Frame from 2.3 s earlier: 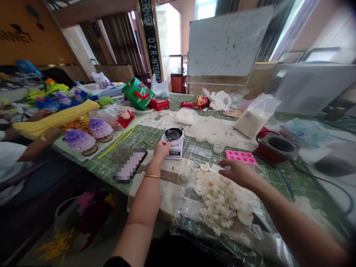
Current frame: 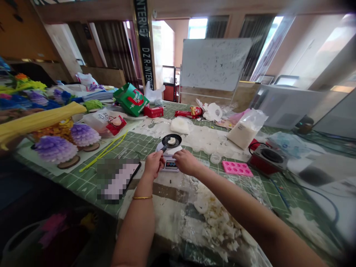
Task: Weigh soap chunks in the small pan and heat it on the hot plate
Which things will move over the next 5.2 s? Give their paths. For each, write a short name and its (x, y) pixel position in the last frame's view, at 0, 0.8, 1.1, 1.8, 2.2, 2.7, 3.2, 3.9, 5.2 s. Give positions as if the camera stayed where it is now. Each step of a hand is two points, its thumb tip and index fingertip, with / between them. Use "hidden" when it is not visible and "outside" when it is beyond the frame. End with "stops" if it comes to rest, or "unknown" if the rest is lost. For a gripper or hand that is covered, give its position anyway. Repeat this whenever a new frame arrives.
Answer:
small black pan: (171, 141) (167, 140) (165, 135) (174, 139) (204, 153) (235, 170) (226, 172) (226, 176) (229, 177)
left hand: (164, 151)/(163, 156) (160, 150)/(159, 155) (157, 148)/(158, 154) (165, 150)/(163, 156) (187, 159)/(184, 165) (212, 168)/(208, 174) (204, 171)/(201, 177) (204, 173)/(199, 178) (205, 173)/(200, 179)
right hand: (176, 162)/(174, 160) (166, 160)/(163, 159) (169, 163)/(166, 159) (191, 153)/(186, 148) (248, 194)/(239, 188) (242, 219)/(231, 195) (237, 214)/(229, 203) (243, 203)/(232, 193) (255, 174)/(257, 167)

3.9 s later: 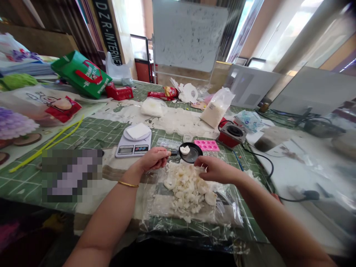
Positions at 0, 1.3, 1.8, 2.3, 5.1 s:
right hand: (204, 174)/(196, 168) (215, 148)/(219, 141) (240, 137)/(240, 137) (231, 139)/(244, 127) unknown

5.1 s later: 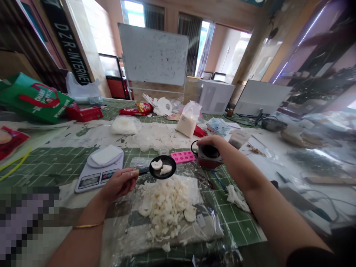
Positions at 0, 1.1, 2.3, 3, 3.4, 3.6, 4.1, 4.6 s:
small black pan: (162, 167) (213, 148) (213, 152) stops
thin blue stirring stick: (220, 182) (235, 185) (259, 170) (268, 173) (223, 179) (211, 181) (202, 178) (199, 183)
left hand: (137, 172)/(135, 179) (200, 147)/(199, 152) (189, 148)/(199, 153) (193, 149)/(200, 158) (112, 191)/(105, 187) (107, 206)/(98, 201) (131, 184)/(127, 174) (127, 184)/(125, 182)

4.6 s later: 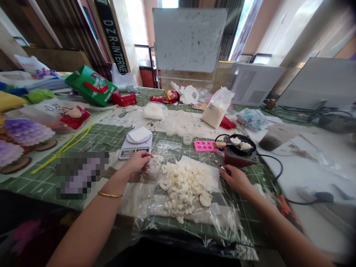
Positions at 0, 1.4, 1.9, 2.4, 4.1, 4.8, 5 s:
white digital kitchen scale: (137, 144) (137, 144) (137, 144) (137, 144) (137, 144) (140, 122) (141, 115)
clear plastic sheet with pile of soap chunks: (185, 188) (132, 179) stops
thin blue stirring stick: (224, 169) (183, 163) (187, 170) (189, 171) (161, 150) (165, 131) (166, 125)
left hand: (154, 159)/(153, 158) (85, 160)/(80, 157) unknown
right hand: (222, 170)/(222, 171) (179, 163)/(182, 165) (183, 171)/(184, 171) (184, 174)/(184, 172) (147, 134)/(148, 137) unknown

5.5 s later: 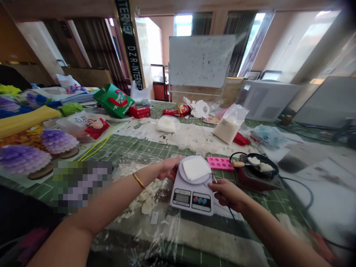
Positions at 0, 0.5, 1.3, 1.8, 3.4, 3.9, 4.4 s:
white digital kitchen scale: (194, 185) (196, 189) (183, 176) (182, 172) stops
clear plastic sheet with pile of soap chunks: (142, 197) (142, 197) (142, 197) (142, 197) (138, 191) (141, 189) (136, 186)
thin blue stirring stick: (228, 207) (226, 203) (211, 194) (215, 188) (178, 202) stops
small clear plastic tray: (184, 159) (185, 158) (168, 148) (163, 148) stops
left hand: (183, 156)/(184, 170) (183, 165)/(184, 159) (162, 153)/(165, 145) (159, 150)/(161, 144) (116, 163)/(115, 160) unknown
right hand: (207, 184)/(213, 186) (209, 190)/(216, 193) (195, 175)/(200, 177) (195, 173)/(198, 176) (181, 203)/(184, 208) (177, 203)/(180, 205) (178, 203)/(181, 207)

